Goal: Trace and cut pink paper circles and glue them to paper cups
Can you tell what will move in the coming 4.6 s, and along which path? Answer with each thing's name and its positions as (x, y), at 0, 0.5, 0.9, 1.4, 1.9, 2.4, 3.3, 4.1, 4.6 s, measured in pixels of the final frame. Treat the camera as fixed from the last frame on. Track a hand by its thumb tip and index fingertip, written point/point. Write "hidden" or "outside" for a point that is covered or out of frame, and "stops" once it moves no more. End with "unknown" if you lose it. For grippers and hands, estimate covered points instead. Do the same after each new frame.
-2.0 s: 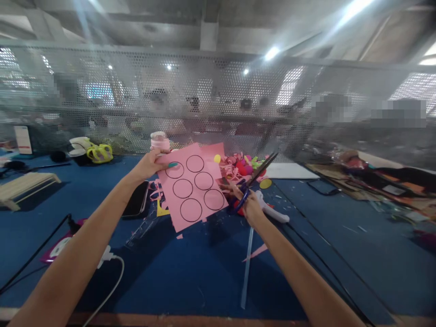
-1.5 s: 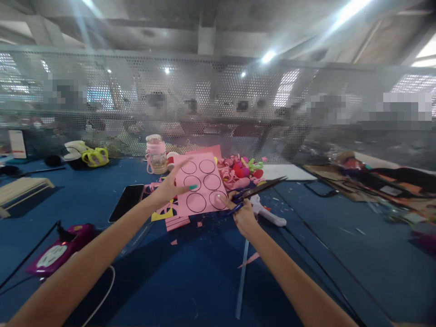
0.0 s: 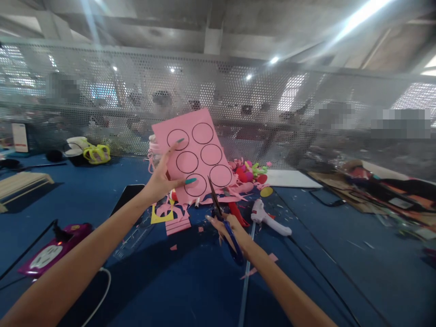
blue-handled scissors: (221, 216) (221, 216) (220, 217) (220, 213) (220, 213) (220, 213) (223, 218) (226, 222) (228, 226)
pink paper sheet with traced circles: (195, 157) (196, 157) (195, 156) (194, 158) (195, 158) (199, 161) (203, 166) (207, 168) (209, 172)
left hand: (192, 181)/(179, 142) (192, 180)/(180, 142) (191, 181)/(180, 142) (191, 181)/(179, 142) (193, 183)/(181, 143) (195, 186)/(184, 147) (199, 192)/(190, 152) (198, 187)/(192, 156) (201, 189)/(197, 158)
right hand: (206, 219)/(216, 227) (205, 218)/(215, 227) (205, 218)/(215, 226) (208, 214)/(220, 228) (207, 214)/(217, 226) (208, 212)/(219, 228) (210, 211)/(216, 227) stops

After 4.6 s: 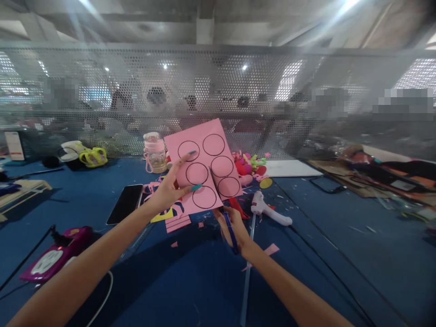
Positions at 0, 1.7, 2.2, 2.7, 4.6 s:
blue-handled scissors: (227, 220) (230, 227) (232, 229) hidden (226, 204)
pink paper sheet with traced circles: (204, 166) hidden (207, 182) (209, 188) (207, 213)
right hand: (210, 207)/(216, 219) (211, 212)/(209, 214) (212, 211)/(210, 212) unknown

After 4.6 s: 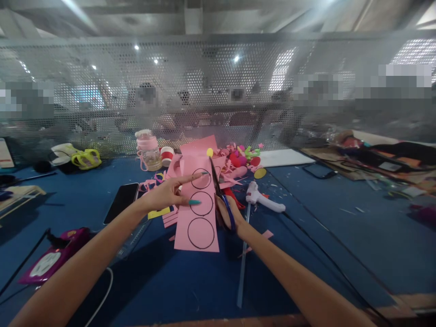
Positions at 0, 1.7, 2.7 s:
blue-handled scissors: (220, 195) (230, 198) (223, 197)
pink paper sheet with traced circles: (199, 203) (190, 150) (190, 150)
pink paper strip with traced circles: hidden (213, 197) (184, 184)
left hand: (195, 203)/(202, 173) (205, 196)/(215, 183) (188, 171)/(172, 146)
right hand: (210, 192)/(218, 208) (224, 186)/(227, 208) (213, 196)/(216, 205)

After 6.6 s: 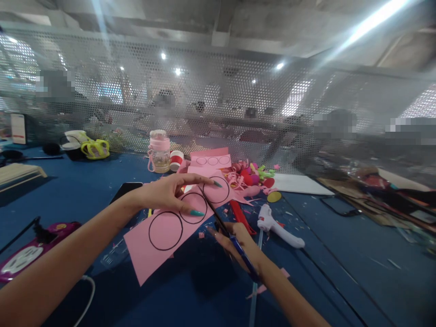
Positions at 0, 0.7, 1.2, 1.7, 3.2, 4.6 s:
blue-handled scissors: (225, 231) (226, 232) (229, 224) (245, 215) (232, 219) (230, 219)
pink paper strip with traced circles: (180, 218) (181, 220) (180, 203) (208, 154) (210, 161) (210, 161)
left hand: (199, 213)/(214, 184) (201, 219)/(216, 189) (190, 197)/(200, 169) (207, 142)/(205, 139) (206, 193)/(204, 179) (205, 192)/(202, 178)
right hand: (208, 233)/(215, 241) (207, 233)/(218, 241) (219, 220)/(228, 234) (232, 205)/(236, 229) (221, 217)/(223, 238) (219, 218)/(228, 235)

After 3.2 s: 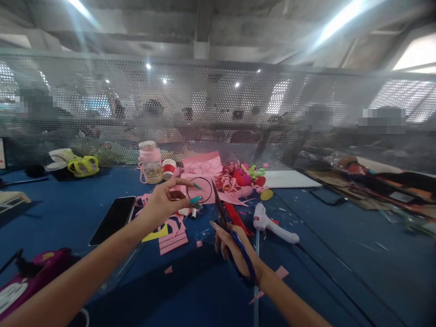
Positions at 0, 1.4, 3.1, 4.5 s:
pink paper circle: (200, 190) (199, 193) (202, 198) (200, 200)

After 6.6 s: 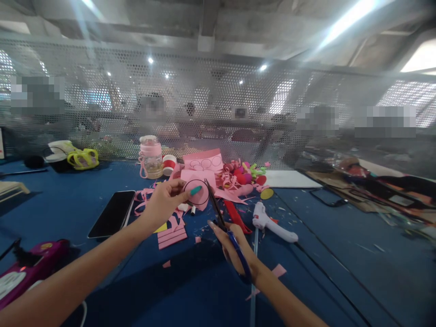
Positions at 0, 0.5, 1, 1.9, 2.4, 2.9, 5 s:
left hand: (197, 191)/(192, 192) (202, 199)/(192, 197) (202, 199)/(191, 198) (198, 195)/(191, 196) (197, 194)/(190, 195) (195, 190)/(191, 191) (194, 191)/(195, 187)

